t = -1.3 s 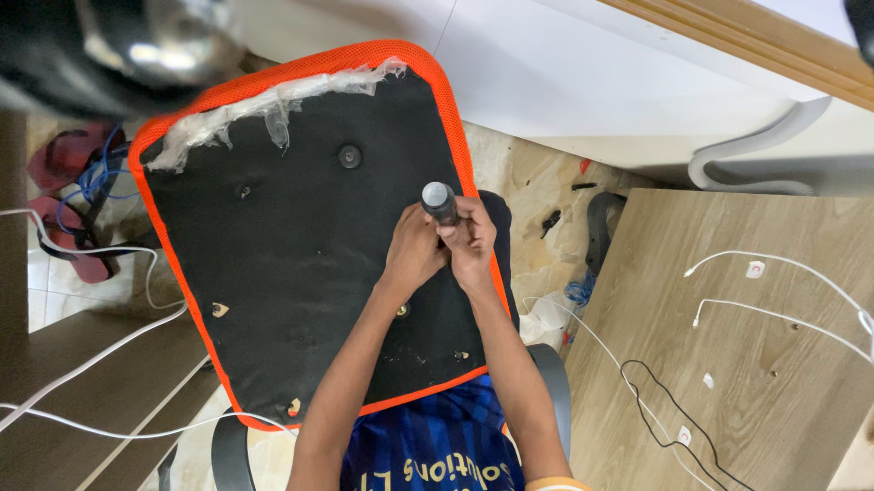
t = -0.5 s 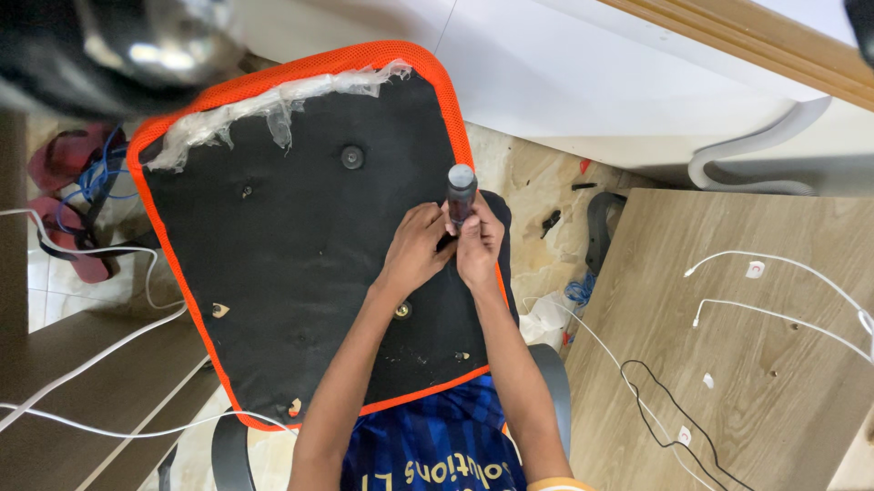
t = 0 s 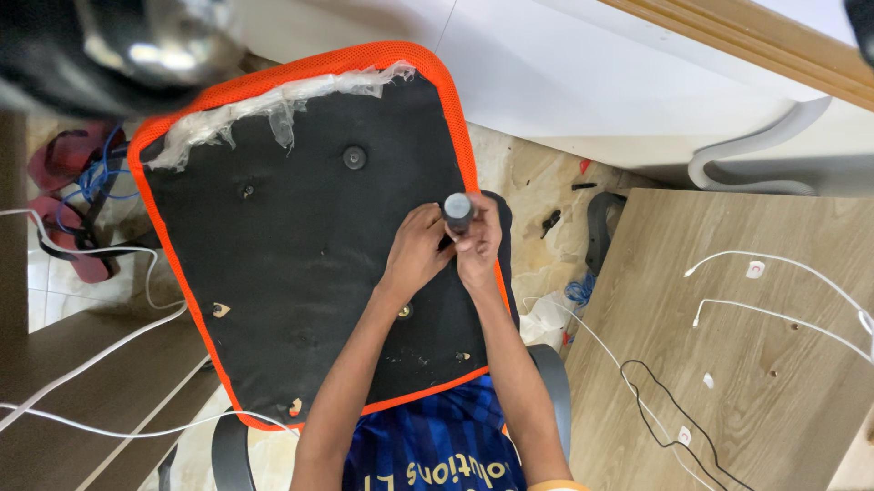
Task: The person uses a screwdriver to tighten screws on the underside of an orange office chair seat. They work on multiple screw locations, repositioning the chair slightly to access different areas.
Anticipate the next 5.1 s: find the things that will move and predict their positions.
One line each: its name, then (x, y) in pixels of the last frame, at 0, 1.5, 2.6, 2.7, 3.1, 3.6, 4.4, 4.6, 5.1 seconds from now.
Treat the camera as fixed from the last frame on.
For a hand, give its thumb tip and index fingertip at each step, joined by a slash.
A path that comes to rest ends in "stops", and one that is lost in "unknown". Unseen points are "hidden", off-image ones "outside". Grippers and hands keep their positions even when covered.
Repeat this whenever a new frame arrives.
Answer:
black and red screwdriver: (457, 218) (506, 207) (485, 216) (486, 214) (463, 201) (462, 193) (457, 193) (462, 191) (454, 201)
left hand: (455, 244)/(449, 230) (466, 252)/(470, 242) (467, 251)/(466, 238) (465, 251)/(464, 234) (447, 246)/(448, 232) (447, 245)/(443, 230) stops
right hand: (467, 232)/(466, 205) (494, 233)/(499, 209) (492, 234)/(481, 214) (481, 239)/(488, 211) (459, 229)/(467, 202) (466, 220)/(453, 198) (450, 221)/(462, 194) (455, 217)/(460, 194) (447, 228)/(460, 202)

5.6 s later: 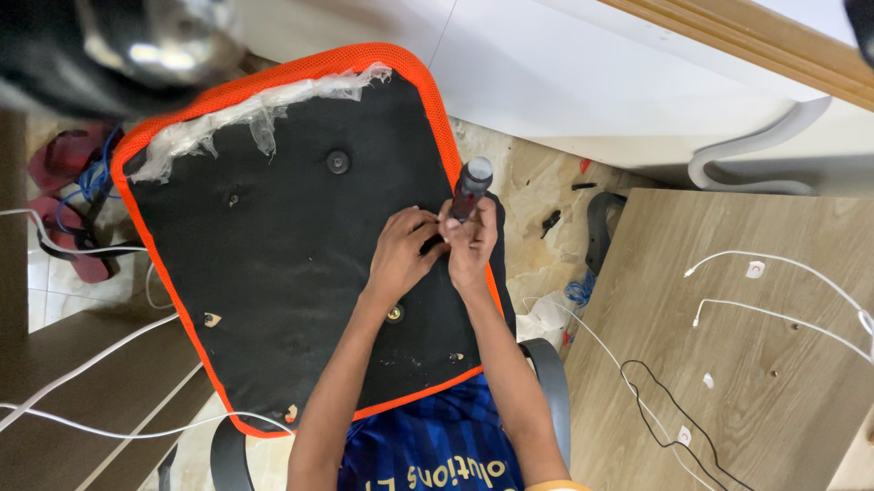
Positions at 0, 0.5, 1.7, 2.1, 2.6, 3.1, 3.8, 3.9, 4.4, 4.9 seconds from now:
black and red screwdriver: (467, 194) (452, 203) (442, 203) (461, 195) (440, 204) (455, 204) (447, 203) (449, 206) (451, 199) (441, 191)

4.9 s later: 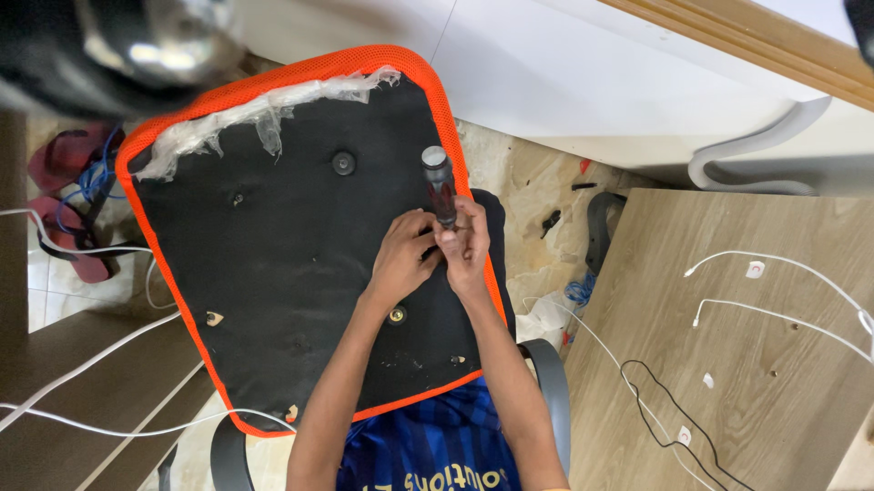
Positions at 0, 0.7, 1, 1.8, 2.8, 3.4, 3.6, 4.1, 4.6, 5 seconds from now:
black and red screwdriver: (441, 191) (491, 177) (512, 177) (518, 176) (518, 174) (521, 173) (518, 172) (517, 171) (517, 175) (433, 178)
left hand: (441, 250)/(443, 237) (459, 243)/(451, 237) (458, 259)/(457, 232) (462, 256)/(454, 239) (463, 253)/(456, 239) (463, 254)/(457, 227) (456, 251)/(464, 244) (470, 241)/(457, 239) (466, 248)/(452, 239) (445, 221)/(430, 183)
right hand: (447, 230)/(454, 204) (478, 213)/(493, 192) (494, 212)/(506, 193) (501, 209)/(509, 191) (499, 207)/(508, 190) (502, 208)/(509, 190) (500, 208)/(507, 191) (499, 207)/(507, 189) (499, 210)/(503, 192) (436, 216)/(444, 202)

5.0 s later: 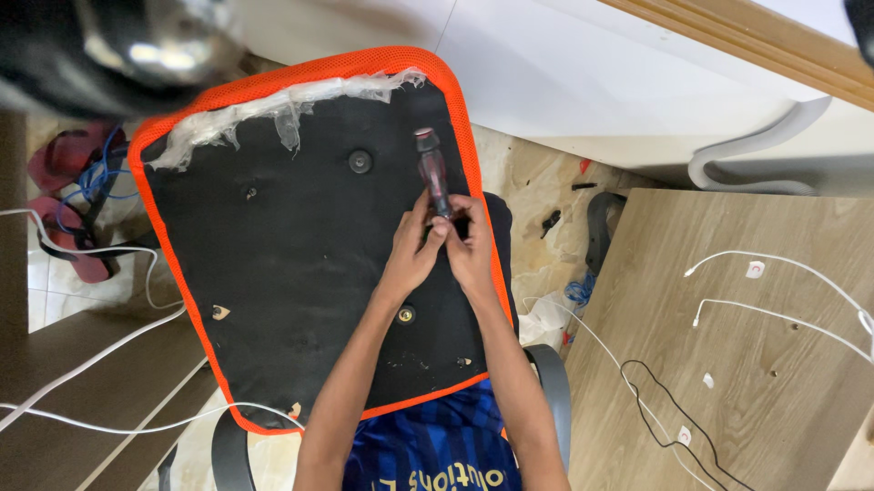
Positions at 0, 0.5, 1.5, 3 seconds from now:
black and red screwdriver: (436, 179) (435, 185) (458, 192) (480, 216)
orange office chair seat with black underside: (321, 241) (323, 243) (328, 242) (361, 250)
left hand: (447, 222)/(433, 184) (440, 218)/(425, 190) (455, 223)/(443, 194) (474, 248)/(466, 218)
right hand: (438, 216)/(446, 202) (453, 235)/(468, 225) (465, 262)/(455, 246) (493, 208)/(493, 206)

